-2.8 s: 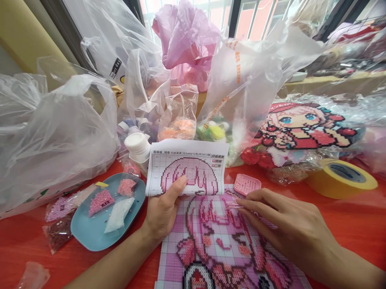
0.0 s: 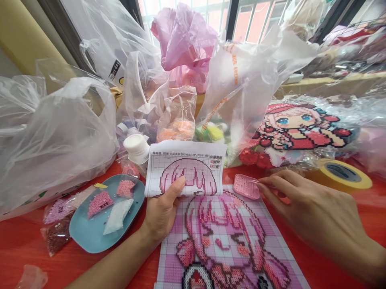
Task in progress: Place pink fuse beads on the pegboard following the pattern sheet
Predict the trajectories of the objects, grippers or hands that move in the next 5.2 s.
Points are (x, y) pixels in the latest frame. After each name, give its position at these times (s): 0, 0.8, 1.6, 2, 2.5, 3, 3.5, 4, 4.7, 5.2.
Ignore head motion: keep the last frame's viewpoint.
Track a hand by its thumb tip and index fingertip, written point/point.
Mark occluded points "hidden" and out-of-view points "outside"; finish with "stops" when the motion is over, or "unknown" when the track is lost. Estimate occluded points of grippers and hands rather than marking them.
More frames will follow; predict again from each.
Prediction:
pink tweezers: (264, 185) (240, 205) (239, 207) (240, 205) (264, 185) (259, 186) (259, 186) (261, 184) (251, 192) (240, 206)
right hand: (265, 184)/(264, 186) (247, 208)/(242, 206) (242, 209)/(238, 206) (246, 205)/(240, 202) (265, 184)/(264, 186) (260, 187)/(261, 188) (259, 187)/(261, 188) (259, 186)/(261, 186) (254, 196)/(254, 192) (245, 207)/(241, 207)

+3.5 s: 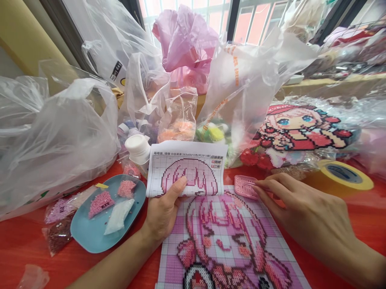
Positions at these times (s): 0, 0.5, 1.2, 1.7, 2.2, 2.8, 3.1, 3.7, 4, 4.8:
pink tweezers: (260, 186) (261, 185) (252, 193) (241, 206) (241, 205) (240, 205) (240, 205) (259, 186) (257, 188) (242, 204)
right hand: (260, 188)/(262, 189) (260, 187)/(262, 187) (255, 196)/(254, 193) (246, 208)/(242, 207) (244, 207)/(242, 207) (244, 207)/(240, 206) (244, 207)/(239, 206) (259, 187)/(259, 186) (257, 190)/(259, 189) (245, 206)/(241, 204)

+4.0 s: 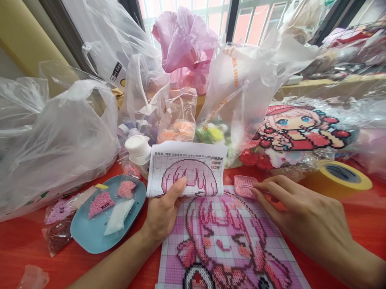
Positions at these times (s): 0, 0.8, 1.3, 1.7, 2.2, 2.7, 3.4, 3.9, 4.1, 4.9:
pink tweezers: (256, 189) (242, 204) (239, 205) stops
right hand: (257, 190)/(258, 189) (245, 206)/(241, 204) stops

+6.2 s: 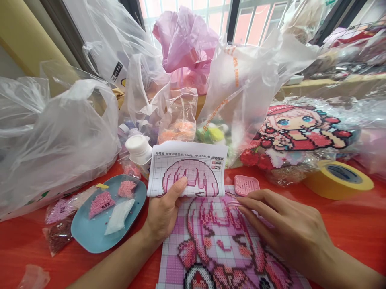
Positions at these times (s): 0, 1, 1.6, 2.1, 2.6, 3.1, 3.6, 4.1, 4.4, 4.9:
folded paper pattern sheet: (188, 169) (188, 170) (195, 172) (196, 173) (195, 172) (194, 172) (194, 172) (194, 172) (193, 172) (188, 168)
pink tweezers: (241, 204) (234, 193) (224, 197) (222, 193) (228, 188) (227, 191) (223, 192) (225, 189) (241, 189) (249, 200)
right hand: (244, 207)/(239, 202) (260, 213)/(239, 194) (251, 215)/(226, 196) (247, 213)/(225, 193) (256, 206)/(236, 187) (254, 209)/(234, 190) (251, 214)/(230, 194) (256, 210)/(235, 191) (261, 203)/(242, 182) (250, 199)/(249, 198)

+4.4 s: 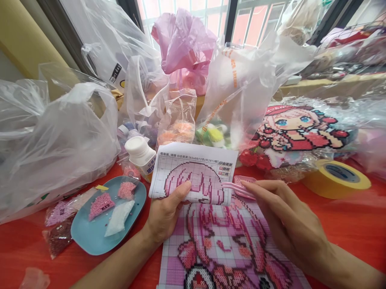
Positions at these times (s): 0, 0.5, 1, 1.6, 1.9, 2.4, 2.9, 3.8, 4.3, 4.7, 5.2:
pink tweezers: (241, 189) (248, 200) (245, 204) (245, 201) (249, 198) (247, 203) (247, 205) (244, 205) stops
right hand: (260, 203)/(242, 183) (249, 199)/(248, 198) (244, 205)/(246, 204) (247, 201)/(247, 200) (253, 200)/(249, 197) (254, 204)/(251, 201) (249, 205)/(247, 202) (248, 207)/(244, 206) (246, 207)/(243, 205) stops

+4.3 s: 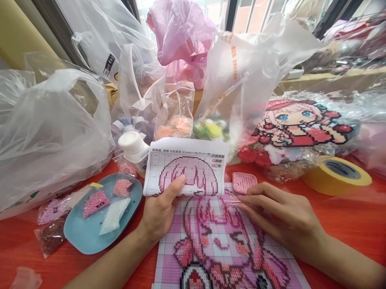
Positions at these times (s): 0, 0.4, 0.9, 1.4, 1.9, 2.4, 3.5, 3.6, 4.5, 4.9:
pink tweezers: (240, 201) (239, 202) (239, 202) (239, 202) (239, 202) (239, 202) (240, 204) (240, 203) (234, 198) (229, 199)
right hand: (244, 204)/(241, 202) (244, 204)/(239, 203) (243, 203)/(239, 202) (242, 203)/(240, 203) (243, 204)/(239, 203) (243, 203)/(240, 202) (243, 205)/(240, 204) (242, 203)/(240, 202) (242, 202)/(233, 199) (240, 205)/(227, 199)

